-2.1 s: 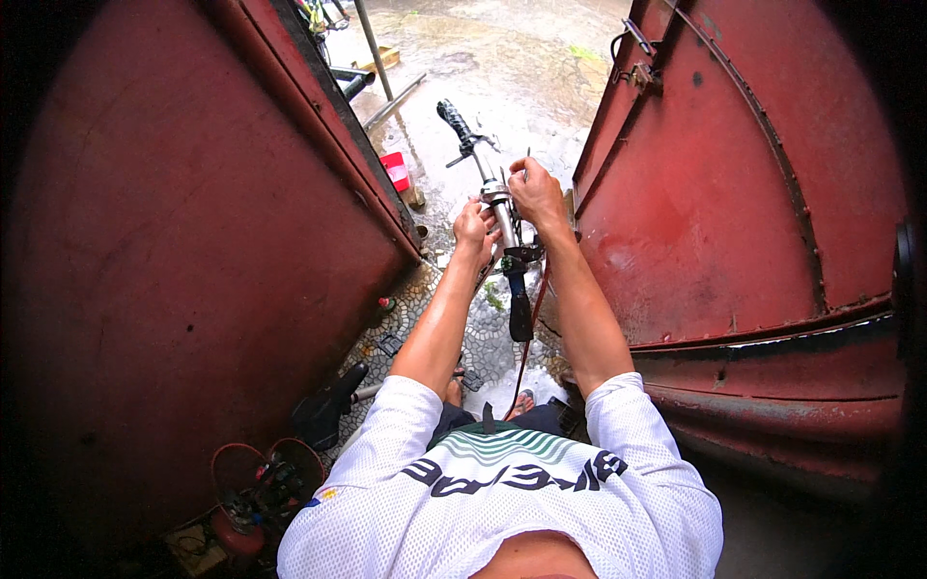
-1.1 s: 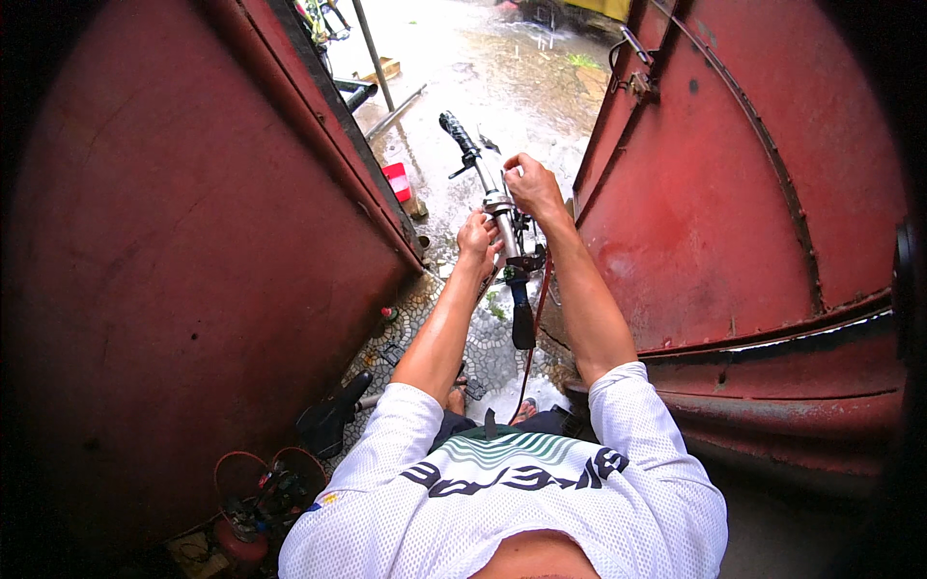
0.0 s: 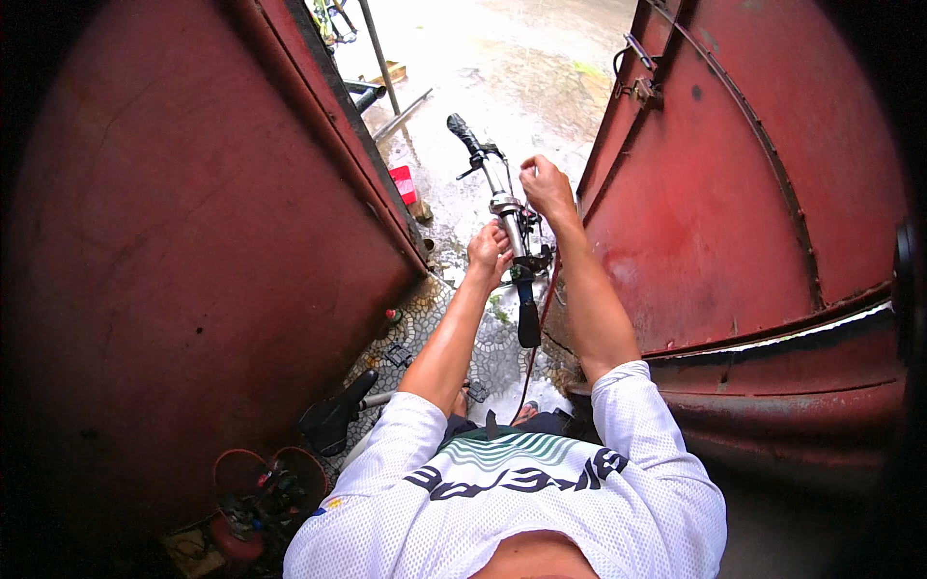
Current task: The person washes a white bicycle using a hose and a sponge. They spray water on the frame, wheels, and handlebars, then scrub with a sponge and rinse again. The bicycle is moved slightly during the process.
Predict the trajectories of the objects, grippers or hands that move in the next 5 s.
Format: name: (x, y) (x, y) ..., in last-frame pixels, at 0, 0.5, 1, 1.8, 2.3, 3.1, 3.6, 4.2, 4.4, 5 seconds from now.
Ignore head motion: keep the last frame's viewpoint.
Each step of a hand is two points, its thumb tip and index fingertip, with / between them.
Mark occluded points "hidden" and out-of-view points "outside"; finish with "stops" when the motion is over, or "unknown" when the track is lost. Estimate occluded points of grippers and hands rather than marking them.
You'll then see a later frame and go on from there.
white folding bicycle: (514, 253) (512, 260) (520, 275) (539, 268) (534, 245) (515, 308) (511, 307) (511, 313) (512, 313) (492, 313)
orange garden hose: (552, 289) (575, 331) (591, 373) (604, 398) (594, 397) (577, 408) (570, 408) (571, 417) stops
left hand: (494, 222)/(497, 219) (491, 245)/(496, 241) (498, 281)/(527, 287) (532, 269)/(544, 283) (558, 233)/(560, 248) (501, 302)/(494, 307) (500, 301)/(495, 307) (490, 306)/(483, 313) (491, 305)/(485, 311) (428, 306)/(416, 301)
right hand: (523, 171)/(523, 168) (548, 226)/(545, 224) (564, 278)/(559, 273) (570, 317)/(560, 310) (590, 302)/(582, 297) (575, 277)/(572, 274) (560, 285)/(557, 282) (549, 280)/(543, 275) stops

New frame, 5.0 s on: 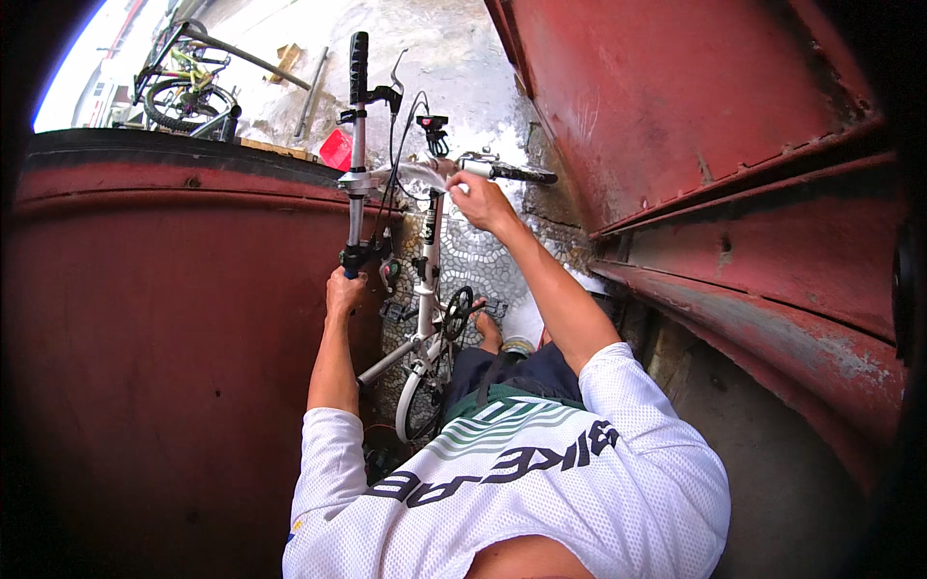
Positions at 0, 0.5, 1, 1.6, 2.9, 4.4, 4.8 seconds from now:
orange garden hose: (543, 333) (536, 330) (531, 333) (535, 325) (542, 314) (557, 291) (544, 282)
left hand: (364, 273)/(356, 272) (351, 273)/(340, 270) (350, 273)/(339, 270) (350, 273)/(342, 270) (350, 272)/(342, 267) (344, 273)/(335, 268) (370, 288)/(363, 298)
right hand: (453, 189)/(452, 185) (466, 195)/(465, 191) (448, 211)/(446, 206) (489, 204)/(489, 201) (505, 207)/(504, 204) (557, 211)/(556, 213) (530, 203)/(529, 202)

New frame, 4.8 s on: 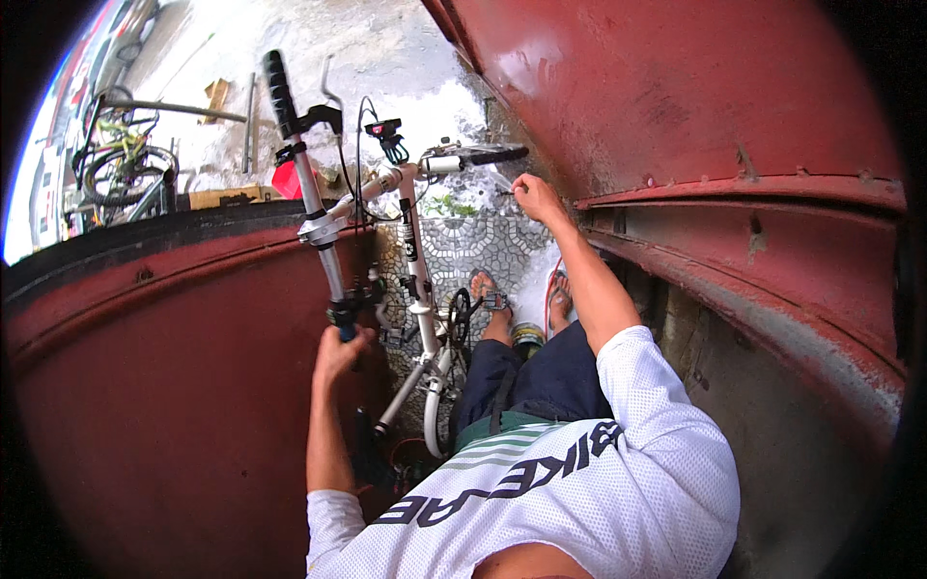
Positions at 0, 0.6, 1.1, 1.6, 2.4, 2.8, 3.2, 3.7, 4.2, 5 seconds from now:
white folding bicycle: (414, 261) (432, 222) (441, 181) (435, 186) (433, 191) (433, 190) (432, 187) (432, 189) stops
orange garden hose: (553, 272) (567, 226) (554, 265) (565, 220) (573, 224) (574, 219) (566, 211) (547, 274) (571, 218) (565, 222)
left hand: (372, 324)/(367, 335) (356, 139)/(383, 135) (317, 106)/(355, 82) (316, 102)/(358, 76) (318, 105)/(360, 80) stops
right hand: (522, 190)/(521, 188) (511, 186)/(512, 186) (479, 177)/(476, 176) (493, 205)/(492, 203) (509, 208)/(510, 207) (513, 191)/(514, 189) (503, 171)/(504, 171) (492, 155)/(492, 153) (509, 188)/(511, 188) (470, 152)/(469, 149)

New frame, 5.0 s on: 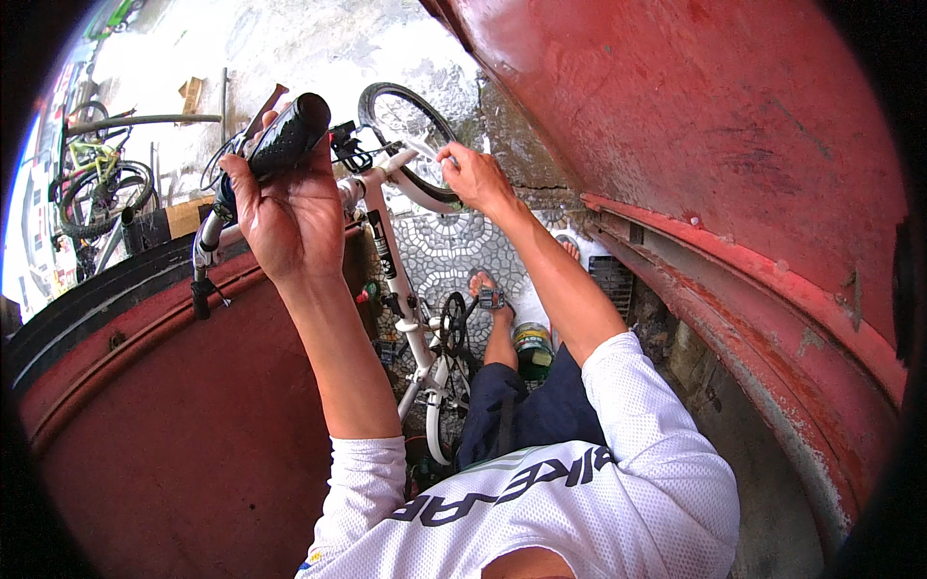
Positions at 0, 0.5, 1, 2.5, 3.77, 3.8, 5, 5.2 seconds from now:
white folding bicycle: (390, 269) (387, 270) (386, 269) (399, 275) (379, 222) (381, 222) (385, 226) (399, 236)
orange garden hose: (568, 243) (563, 240) (566, 242) (552, 332) (496, 239) (498, 239) (504, 298) (503, 299)
left hand: (216, 169)/(263, 118) (214, 171)/(265, 119) (214, 171)/(262, 118) (332, 225)/(361, 200) (387, 176)/(377, 193) (389, 176)/(377, 193) (376, 192)/(366, 186) (374, 212)/(365, 203)
right hand: (446, 162)/(445, 156) (462, 150)/(461, 145) (447, 165)/(445, 161) (438, 196)/(435, 195) (419, 221)/(419, 216) (420, 220)/(421, 215) (405, 211)/(405, 206) (393, 225)/(391, 221)

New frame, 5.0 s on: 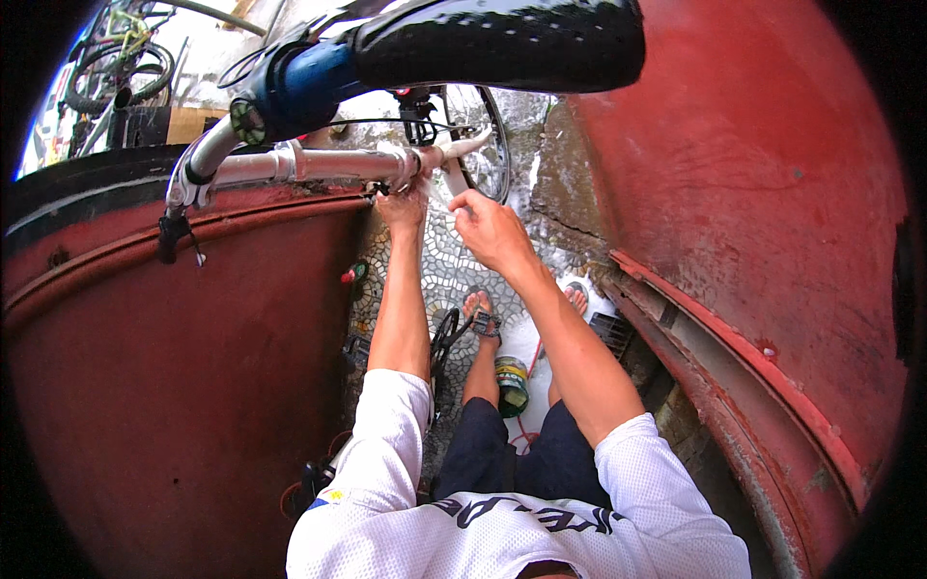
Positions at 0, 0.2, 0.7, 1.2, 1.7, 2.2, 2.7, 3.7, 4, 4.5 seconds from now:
white folding bicycle: (417, 217) (427, 233) (420, 270) (447, 235) (447, 219) (458, 243) (453, 254) (420, 235) stops
orange garden hose: (539, 352) (540, 353) (495, 335) (469, 304) (446, 281) (449, 318) (460, 300) (572, 253) (582, 238) (581, 233)
left hand: (421, 175)/(412, 163) (409, 197)/(402, 182) (438, 239)/(425, 226) (454, 245)/(459, 237) (440, 167)/(448, 149) (436, 221)/(468, 238) (437, 231)/(450, 244) (440, 166)/(451, 167) (441, 150)/(450, 144) (452, 147)/(455, 142)
right hand: (461, 213)/(460, 207) (442, 225)/(438, 219) (432, 234)/(434, 229) (446, 211)/(454, 206) (423, 204)/(431, 194) (417, 261)/(421, 254) (446, 241)/(448, 232) (517, 221)/(517, 213) (518, 210)/(517, 204) (513, 207)/(512, 199)

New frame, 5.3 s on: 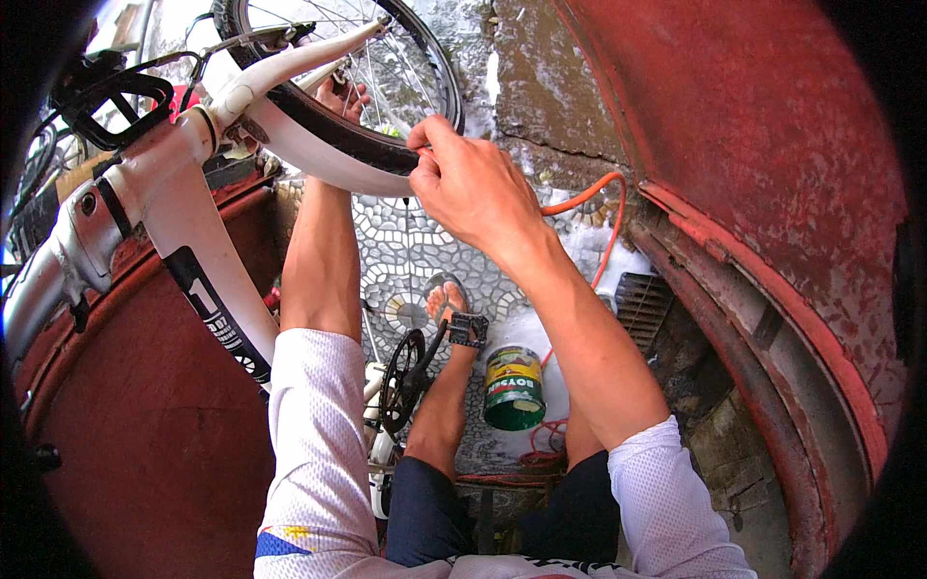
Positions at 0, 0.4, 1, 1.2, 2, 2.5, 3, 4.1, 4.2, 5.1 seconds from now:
white folding bicycle: (220, 304) (220, 304) (220, 304) (220, 304) (220, 304) (220, 304) (220, 304) (301, 345) (300, 346) (294, 333)
orange garden hose: (608, 179) (605, 176) (602, 178) (610, 185) (645, 421) (615, 549) (643, 529) outside outside hidden
left hand: (326, 76)/(337, 71) (321, 93)/(336, 89) (344, 78)/(328, 69) (349, 96)/(331, 77) (366, 238)/(419, 216) (280, 524)/(272, 465) outside (276, 572)/(280, 552) stops
right hand: (434, 159)/(428, 141) (414, 153)/(411, 135) (416, 163)/(414, 142) (426, 159)/(421, 140) (459, 444)/(444, 423) (650, 506)/(645, 472) (681, 495)/(672, 463) unknown

